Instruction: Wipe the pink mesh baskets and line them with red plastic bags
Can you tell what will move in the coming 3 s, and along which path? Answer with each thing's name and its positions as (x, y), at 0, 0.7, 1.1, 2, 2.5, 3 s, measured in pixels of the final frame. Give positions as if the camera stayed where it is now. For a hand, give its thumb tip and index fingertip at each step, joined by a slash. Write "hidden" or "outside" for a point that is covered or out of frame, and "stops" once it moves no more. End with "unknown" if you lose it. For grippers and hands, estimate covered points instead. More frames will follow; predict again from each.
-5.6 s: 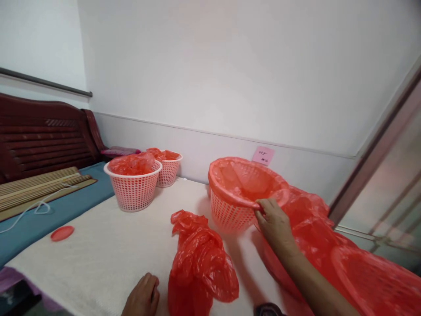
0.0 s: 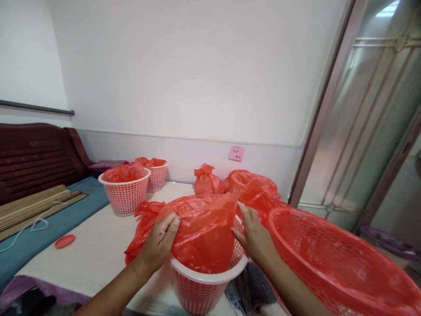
red plastic liner bag: (203, 230) (204, 228) (197, 230) (200, 241) (202, 262) (201, 261)
left hand: (179, 219)/(174, 234) (164, 219)/(171, 213) (151, 205)/(158, 202) (145, 217)/(146, 223) (160, 214)/(160, 222) (166, 217)/(169, 216)
right hand: (236, 225)/(237, 202) (245, 201)/(241, 207) (237, 231)/(247, 241) (255, 247)/(250, 242) (242, 294)/(231, 270) (256, 302)/(240, 291)

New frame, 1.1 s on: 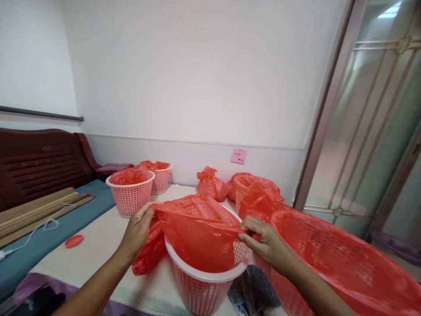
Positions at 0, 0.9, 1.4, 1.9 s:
red plastic liner bag: (200, 230) (203, 240) (205, 261) (204, 260)
left hand: (156, 206)/(163, 203) (151, 217)/(152, 223) (164, 215)/(165, 222) (171, 218)/(173, 217)
right hand: (239, 231)/(248, 241) (254, 245)/(251, 240) (243, 292)/(233, 268) (257, 300)/(241, 288)

